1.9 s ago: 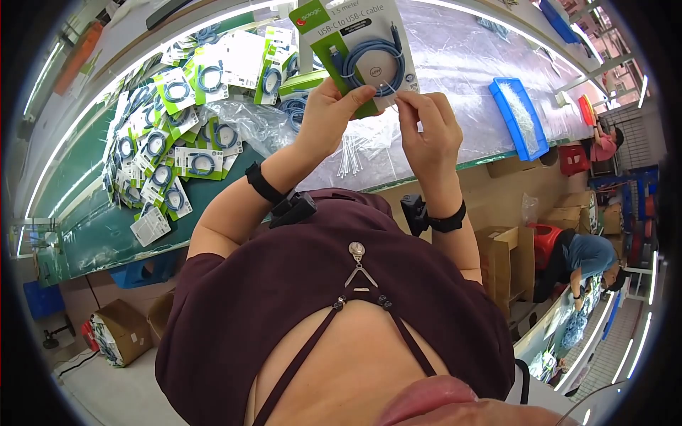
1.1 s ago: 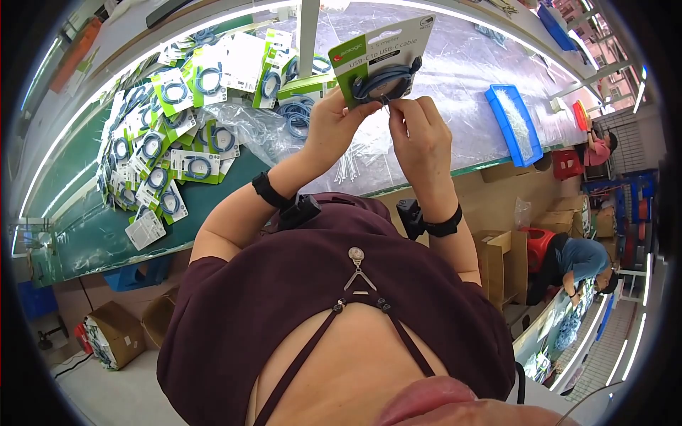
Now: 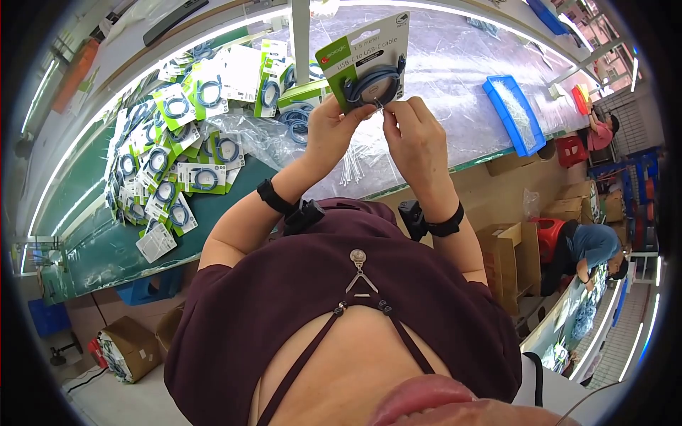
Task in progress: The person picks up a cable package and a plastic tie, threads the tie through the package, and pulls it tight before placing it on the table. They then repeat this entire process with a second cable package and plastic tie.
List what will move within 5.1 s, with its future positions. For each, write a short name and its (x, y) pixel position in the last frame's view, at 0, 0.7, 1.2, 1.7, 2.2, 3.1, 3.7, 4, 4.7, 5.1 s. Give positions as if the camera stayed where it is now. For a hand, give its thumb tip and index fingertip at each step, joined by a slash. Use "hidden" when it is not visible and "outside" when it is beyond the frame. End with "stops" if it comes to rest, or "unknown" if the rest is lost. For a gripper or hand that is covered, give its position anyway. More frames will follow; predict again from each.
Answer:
green and white card with blue cable attached: (365, 62) (366, 78) (371, 91) (360, 112) (354, 102) (375, 102) (377, 135) (370, 146) (337, 159) (210, 69)
left hand: (370, 109)/(368, 101) (365, 108)/(374, 101) (373, 123)/(381, 113) (359, 140)/(364, 132) (355, 132)/(358, 122) (376, 151)/(368, 133) (378, 172)/(368, 157) (373, 182)/(356, 169) (334, 183)/(326, 174) (210, 90)/(200, 93)
right hand: (391, 114)/(392, 110) (407, 114)/(406, 99) (384, 126)/(395, 104) (378, 149)/(377, 137) (400, 121)/(395, 107) (409, 87)/(378, 91) (389, 124)/(370, 124) (382, 137)/(367, 135) (359, 146)/(346, 152) (402, 158)/(393, 159)

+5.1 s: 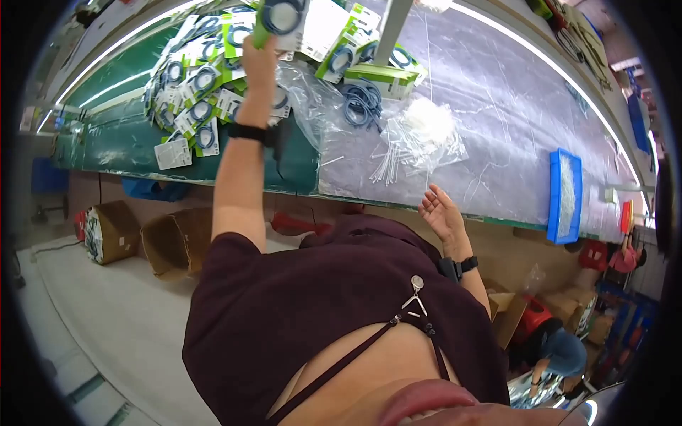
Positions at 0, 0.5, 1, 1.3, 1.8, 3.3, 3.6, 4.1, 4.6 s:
green and white card with blue cable attached: (283, 15) (275, 38) (272, 49) stops
coiled blue USB cable: (362, 110) (362, 110) (361, 109) (374, 105) (491, 192) (480, 203) (483, 118) (432, 90) (411, 101)
green and white backing card: (380, 83) (380, 83) (380, 83) (380, 83) (377, 82) (379, 62) (411, 111) (410, 105) (410, 94)
left hand: (274, 37)/(264, 35) (264, 48)/(256, 47) (289, 186)/(286, 179) (284, 201)/(284, 196) (374, 74)/(382, 88) (364, 63)/(366, 58) (390, 92)/(392, 88) (391, 111)/(402, 103) (388, 101)/(391, 99)
right hand: (440, 189)/(431, 185) (415, 170)/(410, 165) (360, 102)/(366, 96) (375, 106)/(382, 97) (498, 195)/(496, 190) (488, 219)/(488, 207) (465, 133)/(472, 119) (416, 107)/(418, 87) (479, 134)/(490, 116)

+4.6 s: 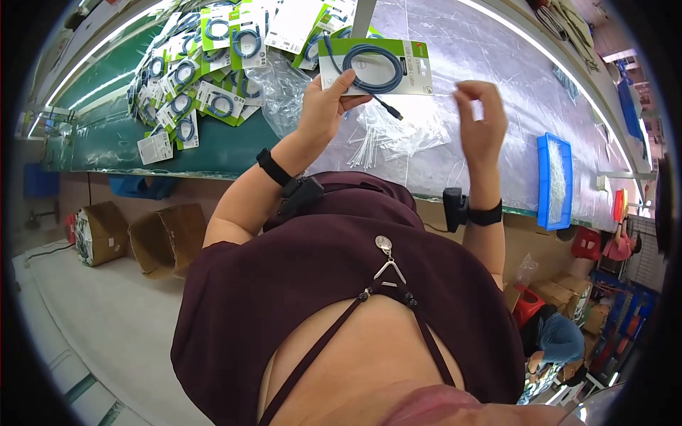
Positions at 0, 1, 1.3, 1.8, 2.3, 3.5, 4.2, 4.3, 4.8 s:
coiled blue USB cable: (372, 69) (372, 71) (376, 75) (383, 84) (389, 93) (404, 126) (388, 114) (387, 111) (383, 102)
green and white backing card: (375, 67) (385, 84) (389, 88) (399, 97) (403, 103) (399, 119) (393, 111) (393, 112) (388, 104)
left hand: (351, 74)/(355, 73) (367, 92)/(375, 85) (369, 96)/(378, 91) (376, 100)/(384, 97) (384, 107)/(391, 107) (392, 135)/(387, 112) (381, 125)/(385, 117) (379, 117)/(388, 113) (371, 110)/(378, 109)
right hand: (447, 98)/(458, 79) (404, 122)/(416, 97) (412, 133)/(424, 111) (422, 131)/(429, 118) (422, 136)/(427, 125) (402, 110)/(394, 94) (391, 93)/(386, 79) (390, 91)/(387, 77) (371, 141)/(379, 120)

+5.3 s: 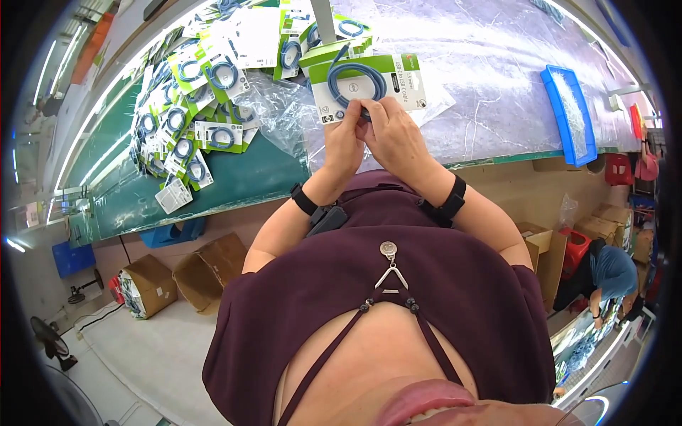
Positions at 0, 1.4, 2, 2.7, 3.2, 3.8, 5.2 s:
coiled blue USB cable: (356, 85) (383, 76) (349, 83) (318, 102) (336, 67) (346, 39) (319, 21)
green and white backing card: (368, 88) (382, 85) (353, 93) (328, 110) (353, 74) (362, 50) (327, 35)
white plastic zip tie: hidden hidden hidden (385, 132) (407, 135) (396, 97) (356, 80)
left hand: (353, 104)/(363, 105) (372, 100)/(371, 83) (349, 100)/(346, 89) (321, 118)/(315, 107) (335, 83)/(336, 82) (340, 59)/(352, 60) (307, 51)/(329, 44)
right hand: (364, 124)/(367, 102) (395, 110)/(392, 95) (380, 105)/(380, 91) (386, 136)/(391, 136) (417, 133)/(421, 133) (418, 110)/(420, 107) (403, 87)/(402, 87)

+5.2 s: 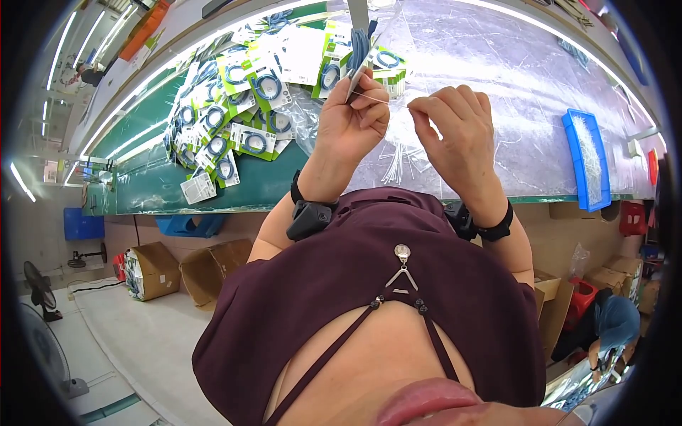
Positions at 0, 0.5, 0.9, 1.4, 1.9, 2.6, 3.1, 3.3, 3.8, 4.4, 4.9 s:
coiled blue USB cable: (359, 49) (369, 59) (366, 63) (398, 76) (399, 85) (470, 177) (466, 150) (436, 69) (494, 141) (473, 161) (479, 176)
green and white backing card: (364, 62) (402, 70) (387, 76) (397, 82) (398, 92) (445, 141) (437, 119) (412, 52) (460, 100) (450, 108) (454, 132)
white plastic zip tie: (384, 101) (409, 107) (399, 129) (396, 130) (389, 147) (442, 107) (437, 89) (439, 90) (443, 90) (422, 82) (429, 100)
left hand: (347, 73)/(365, 70) (373, 80)/(384, 80) (373, 84)/(370, 76) (386, 100)/(380, 86) (388, 107)/(387, 97) (414, 155)/(418, 135) (416, 132)/(416, 104) (408, 83)/(395, 47) (421, 106)/(430, 87) (419, 118)/(423, 97) (418, 138)/(425, 124)
right hand: (421, 112)/(420, 110) (411, 101)/(412, 91) (416, 141)/(415, 124) (409, 116)/(401, 94) (408, 122)/(409, 113) (428, 143)/(439, 122) (422, 126)/(432, 110) (416, 94)/(421, 81) (421, 92)/(405, 67) (417, 94)/(398, 81) (411, 114)/(396, 92)

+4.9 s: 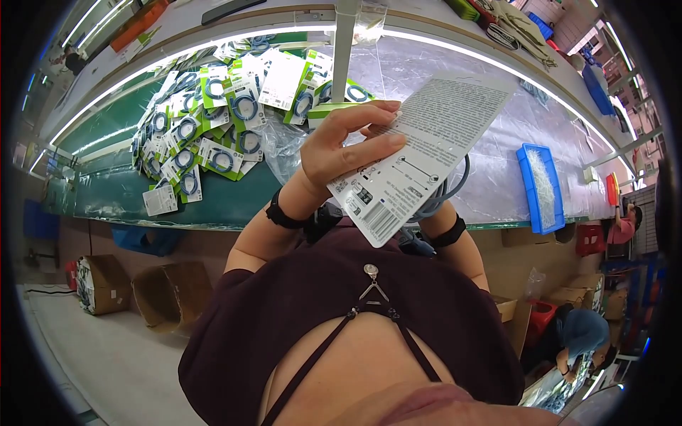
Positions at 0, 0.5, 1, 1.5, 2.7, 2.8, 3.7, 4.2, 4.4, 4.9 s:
coiled blue USB cable: (442, 190) (459, 193) (458, 187) (373, 87) (385, 113) (388, 115) (449, 235) (417, 118) (412, 110) (416, 115)
green and white backing card: (422, 153) (426, 161) (422, 158) (378, 87) (389, 110) (393, 113) (437, 166) (423, 115) (418, 108) (418, 108)
white plastic zip tie: (401, 128) (409, 139) (407, 135) (378, 124) (391, 128) (394, 132) (424, 145) (426, 143) (422, 132) (417, 129)
left hand: (393, 156)/(404, 142) (397, 160)/(412, 151) (395, 159)/(409, 144) (365, 105)/(364, 98) (378, 123)/(381, 114) (380, 126)/(383, 117) (403, 168)/(422, 163) (404, 140)/(405, 122) (402, 124)/(407, 118) (404, 124)/(406, 116)
right hand: (386, 138)/(373, 120) (385, 158)/(369, 125) (391, 160)/(373, 128) (383, 137)/(381, 124) (402, 126)/(406, 122) (406, 127)/(411, 122) (427, 159)/(433, 150) (424, 150)/(432, 143) (431, 140)/(438, 134) (424, 134)/(428, 123)

